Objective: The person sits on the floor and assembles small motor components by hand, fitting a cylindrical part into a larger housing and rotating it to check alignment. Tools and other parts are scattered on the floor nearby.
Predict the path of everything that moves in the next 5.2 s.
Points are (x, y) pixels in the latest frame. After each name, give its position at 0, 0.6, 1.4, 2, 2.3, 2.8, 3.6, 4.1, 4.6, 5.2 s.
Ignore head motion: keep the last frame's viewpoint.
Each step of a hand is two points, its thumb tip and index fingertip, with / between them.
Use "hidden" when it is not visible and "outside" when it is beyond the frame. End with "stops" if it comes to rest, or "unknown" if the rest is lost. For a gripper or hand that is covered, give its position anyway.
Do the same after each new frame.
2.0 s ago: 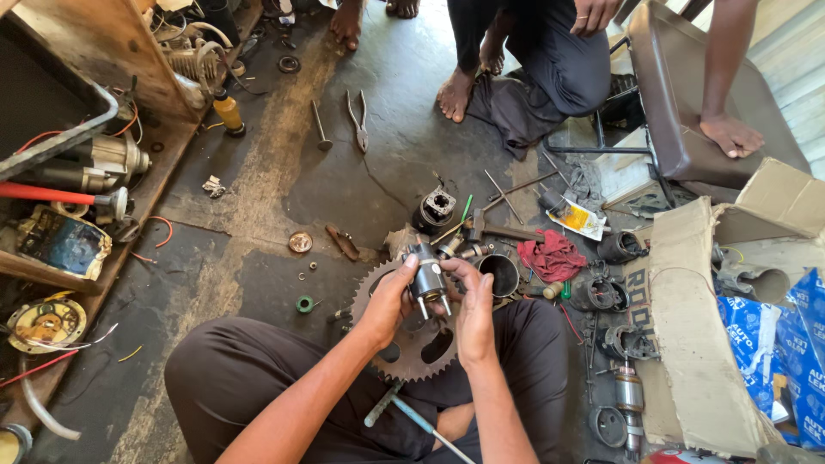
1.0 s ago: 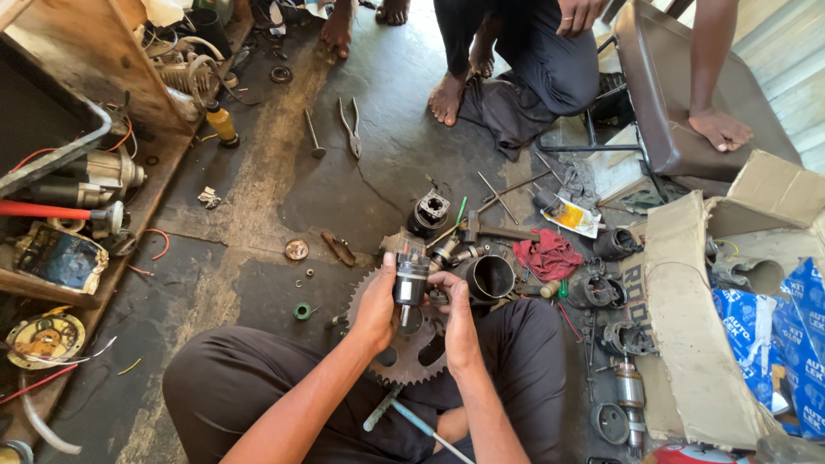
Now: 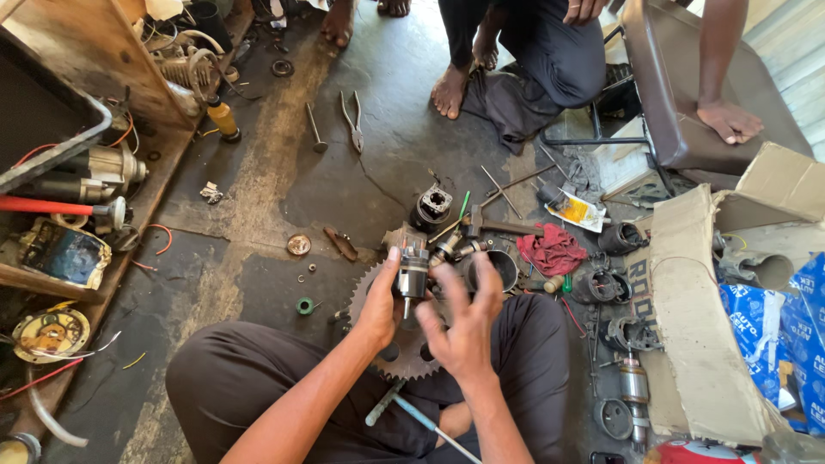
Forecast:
small cylindrical starter solenoid: (412, 272) (420, 277) (416, 279) (410, 278) (412, 277) (416, 272) (419, 278) (448, 304) (431, 281) (439, 288)
left hand: (391, 250)/(422, 260) (399, 259)/(430, 260) (392, 258)/(428, 265) (410, 268)/(422, 279) (394, 258)/(423, 272) (394, 261)/(430, 270) (401, 263)/(431, 277) (467, 330)/(451, 282) (450, 304)/(433, 265) (467, 298)/(423, 260)
right hand: (423, 307)/(442, 271) (420, 319)/(436, 280) (415, 325)/(432, 298) (417, 319)/(432, 292) (423, 314)/(432, 295) (429, 311)/(438, 302) (437, 322)/(442, 312) (485, 322)/(494, 312) (479, 336)/(488, 325) (475, 330)/(487, 316)

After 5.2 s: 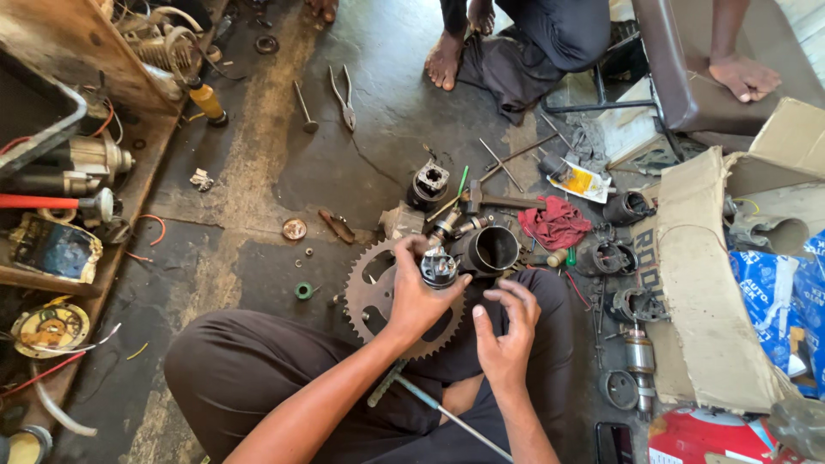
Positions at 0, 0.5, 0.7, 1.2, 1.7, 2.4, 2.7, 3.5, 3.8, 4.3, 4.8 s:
small cylindrical starter solenoid: (438, 268) (428, 274) (419, 259) (437, 272) (450, 284) stops
left hand: (467, 276)/(421, 239) (463, 286)/(427, 261) (452, 272)/(418, 241) (460, 289)/(435, 249) (464, 303)/(452, 261) (456, 302)/(454, 264) stops
right hand: (476, 308)/(488, 294) (473, 301)/(484, 285) (482, 303)/(494, 287) (483, 304)/(494, 290) (472, 306)/(482, 285) (443, 318)/(448, 290) (438, 314)/(445, 286) (436, 314)/(444, 283) (435, 312)/(444, 283) (435, 295)/(458, 265) (448, 275)/(454, 266)

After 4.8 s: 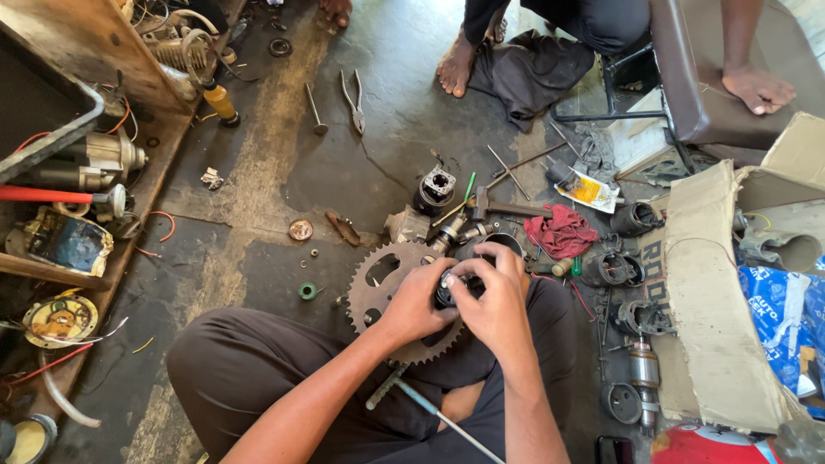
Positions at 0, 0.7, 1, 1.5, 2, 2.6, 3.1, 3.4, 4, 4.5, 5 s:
left hand: (458, 308)/(456, 266) (454, 306)/(457, 267) (453, 306)/(454, 264) (451, 305)/(453, 264) (456, 305)/(457, 263) (449, 290)/(454, 273) (448, 289)/(453, 280) (450, 287)/(456, 278) (442, 290)/(457, 278) stops
right hand: (450, 280)/(457, 271) (451, 282)/(459, 272) (453, 281)/(461, 273) (450, 279)/(462, 272) (452, 280)/(461, 273) (493, 231)/(491, 222) (466, 141)/(450, 135) (474, 138)/(454, 131) (477, 154)/(471, 140) (460, 205)/(463, 169) (461, 199)/(458, 168)

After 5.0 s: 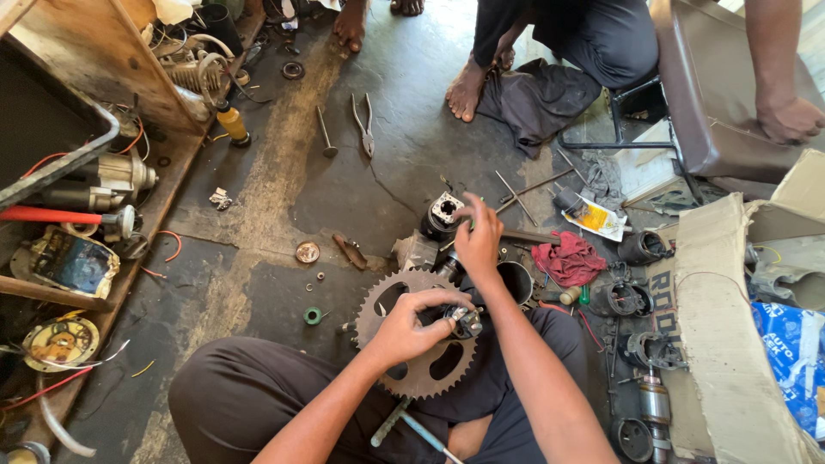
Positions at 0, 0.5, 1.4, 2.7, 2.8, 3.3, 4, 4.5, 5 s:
right hand: (468, 224)/(466, 193) (474, 218)/(463, 183) (472, 221)/(455, 184) (472, 227)/(454, 189) (468, 228)/(449, 192) (465, 224)/(450, 185) (460, 227)/(441, 190) (457, 229)/(443, 194) (457, 227)/(453, 186)

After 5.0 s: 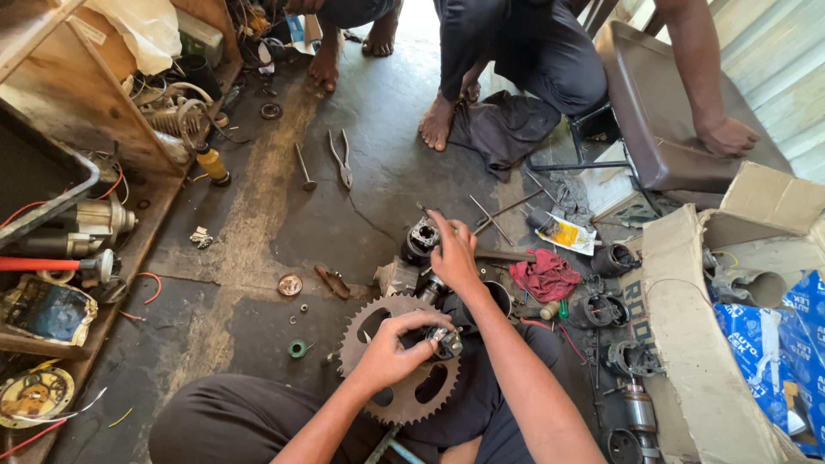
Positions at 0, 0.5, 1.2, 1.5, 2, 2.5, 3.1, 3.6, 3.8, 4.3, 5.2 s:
black motor housing with silver brush plate: (421, 241) (421, 241) (421, 241) (421, 241) (421, 241) (423, 241) (415, 225) (408, 335) (412, 337) (417, 343) (417, 344)
left hand: (431, 344)/(444, 324) (428, 346)/(444, 326) (434, 343)/(444, 327) (434, 347)/(447, 330) (438, 340)/(443, 315) (420, 265)/(404, 235) (424, 248)/(410, 205) (419, 359)/(396, 288) (411, 373)/(409, 302) (424, 380)/(421, 295) (433, 372)/(427, 308)
right hand: (438, 251)/(431, 212) (436, 254)/(428, 216) (438, 247)/(433, 209) (452, 257)/(442, 225) (454, 365)/(452, 331) (434, 371)/(435, 349) (421, 374)/(428, 352) (436, 365)/(443, 342) (445, 372)/(453, 345) (455, 373)/(464, 341) (418, 382)/(434, 337)

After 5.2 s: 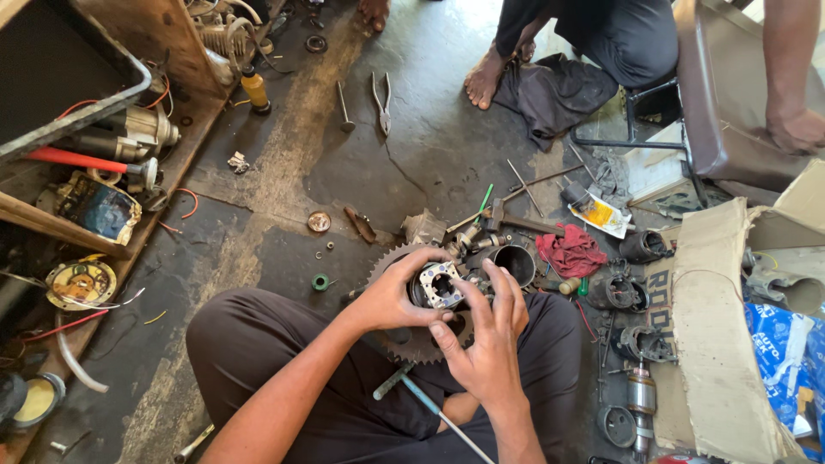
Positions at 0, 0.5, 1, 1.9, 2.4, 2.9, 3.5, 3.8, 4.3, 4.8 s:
left hand: (447, 319)/(450, 258) (443, 317)/(447, 259) (440, 315)/(447, 258) (446, 319)/(447, 258) (446, 316)/(442, 255) (450, 313)/(439, 256) (446, 316)/(441, 255) (439, 315)/(442, 256) (404, 255)/(432, 249) (414, 284)/(438, 254)
right hand: (432, 324)/(454, 285) (422, 323)/(440, 280) (415, 321)/(433, 289) (422, 333)/(445, 293) (430, 339)/(450, 298) (424, 344)/(447, 310) (424, 344)/(447, 312) (423, 342)/(445, 311) (447, 331)/(462, 302) (440, 333)/(463, 296)

